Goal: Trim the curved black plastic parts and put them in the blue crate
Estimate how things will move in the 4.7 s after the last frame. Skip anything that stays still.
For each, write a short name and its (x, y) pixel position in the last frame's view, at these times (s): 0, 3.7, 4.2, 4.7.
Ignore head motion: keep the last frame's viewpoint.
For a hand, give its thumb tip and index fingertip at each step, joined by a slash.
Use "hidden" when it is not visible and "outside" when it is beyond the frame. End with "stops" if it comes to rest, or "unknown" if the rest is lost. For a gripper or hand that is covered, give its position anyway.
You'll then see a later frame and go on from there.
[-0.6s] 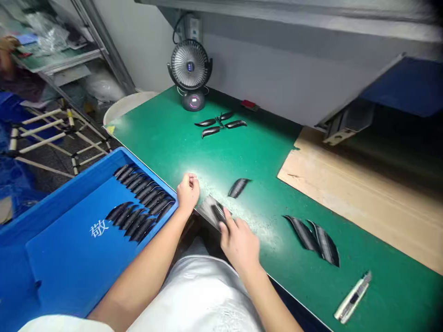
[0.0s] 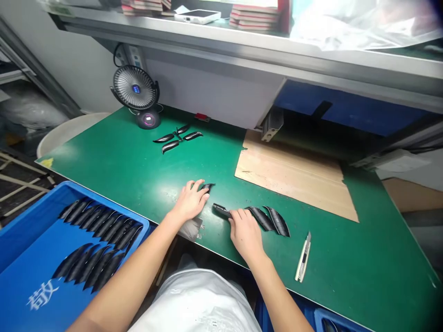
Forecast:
curved black plastic part: (221, 212) (41, 312) (46, 254) (38, 252)
curved black plastic part: (207, 188) (30, 309) (37, 252) (25, 250)
left hand: (206, 195)/(209, 190) (33, 317)/(43, 307) (61, 249)/(54, 250) (162, 204)/(165, 191)

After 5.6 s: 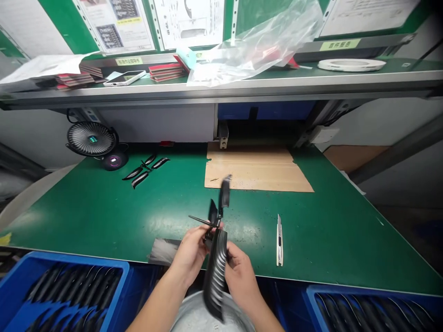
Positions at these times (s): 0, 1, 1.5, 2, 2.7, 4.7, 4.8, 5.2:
black plastic sprue: (216, 226) (224, 248) (229, 249) (234, 249) (214, 222) hidden hidden hidden
curved black plastic part: hidden hidden hidden (217, 231) (192, 199) (137, 241) (135, 255) (173, 233)
curved black plastic part: hidden hidden hidden (242, 230) (225, 248) hidden (199, 212) (206, 221)
curved black plastic part: (216, 272) (244, 251) (240, 260) (237, 268) (247, 211) stops
curved black plastic part: (225, 192) (215, 213) (231, 215) (246, 216) (258, 211) stops
left hand: (213, 224)/(217, 226) (213, 227)/(208, 243) unknown
right hand: (216, 253)/(210, 249) (255, 265)/(241, 252) unknown

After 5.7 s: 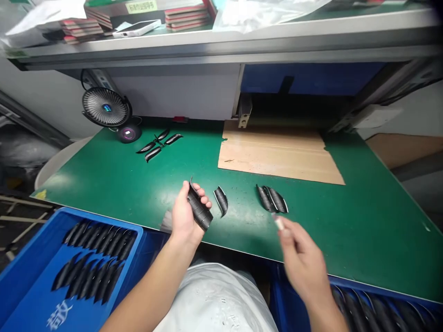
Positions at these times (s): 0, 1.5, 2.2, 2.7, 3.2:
white utility knife: (279, 223) (226, 237) (217, 213) (226, 197) (194, 234)
curved black plastic part: (199, 208) (191, 213) (195, 189) (190, 189) (190, 189)
curved black plastic part: (221, 200) (221, 200) (217, 198) (206, 214) (182, 212)
left hand: (188, 182)/(195, 188) (178, 191)/(181, 194) (194, 175)/(194, 177) (207, 180)/(219, 192) (156, 171)/(174, 188)
right hand: (283, 231)/(275, 219) (230, 238)/(233, 227) (223, 213)/(224, 209) (238, 214)/(236, 193) (215, 235)/(205, 233)

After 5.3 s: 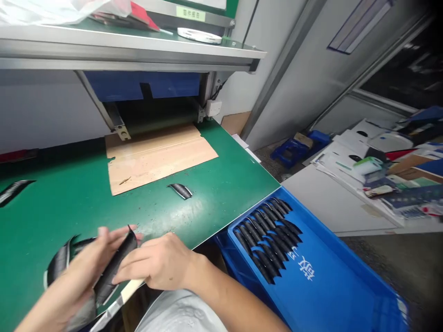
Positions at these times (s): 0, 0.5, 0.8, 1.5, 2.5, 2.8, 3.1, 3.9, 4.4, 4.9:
white utility knife: (125, 295) (105, 280) (61, 310) (54, 319) (108, 285) (171, 222) (191, 198) (79, 293) (69, 299) (79, 292)
curved black plastic part: (116, 267) (45, 288) outside outside (44, 305) (155, 222) (165, 212) stops
curved black plastic part: (181, 191) (181, 191) (181, 191) (181, 191) (181, 191) (181, 191) (179, 190) (43, 294) (22, 322) (28, 321)
left hand: (108, 228)/(120, 231) outside outside unknown
right hand: (138, 262)/(117, 280) (119, 278)/(107, 269) (72, 310)/(64, 321) (58, 321)/(46, 327) (97, 290)/(96, 266) (165, 222)/(168, 224) (182, 197)/(190, 195) (89, 287)/(98, 253) (75, 297)/(68, 294) (94, 286)/(87, 306)

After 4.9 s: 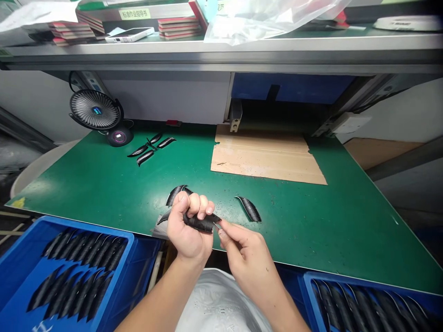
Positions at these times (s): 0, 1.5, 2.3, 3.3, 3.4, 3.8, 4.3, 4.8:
white utility knife: (220, 228) (250, 222) (268, 217) (268, 225) stops
curved black plastic part: (190, 197) (190, 197) (191, 199) (188, 218) (185, 227) (173, 229) (158, 225) (160, 216)
curved black plastic part: (201, 223) (226, 208) (233, 207) stops
left hand: (187, 196)/(185, 216) (224, 203)/(225, 210) (188, 199)/(191, 199) (165, 213)/(172, 208) (139, 205)/(142, 200) (141, 205)/(144, 203) (137, 209)/(140, 207) (138, 210)/(140, 207)
right hand: (222, 230)/(213, 239) (236, 216)/(239, 218) (254, 216)/(261, 205) (202, 222)/(195, 224) (190, 231)/(190, 222) (177, 230)/(176, 221) (178, 235)/(171, 227) (177, 220)/(176, 212)

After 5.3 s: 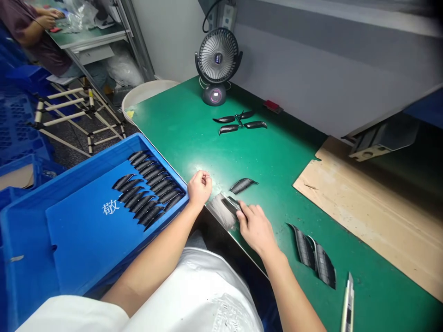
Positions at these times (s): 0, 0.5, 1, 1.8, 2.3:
curved black plastic part: (232, 206) (234, 212) (221, 200) (222, 202) (234, 227)
right hand: (237, 209)/(236, 199) (235, 209)/(235, 199) (230, 216)/(231, 205) (231, 219)/(230, 208) (238, 232)/(236, 219)

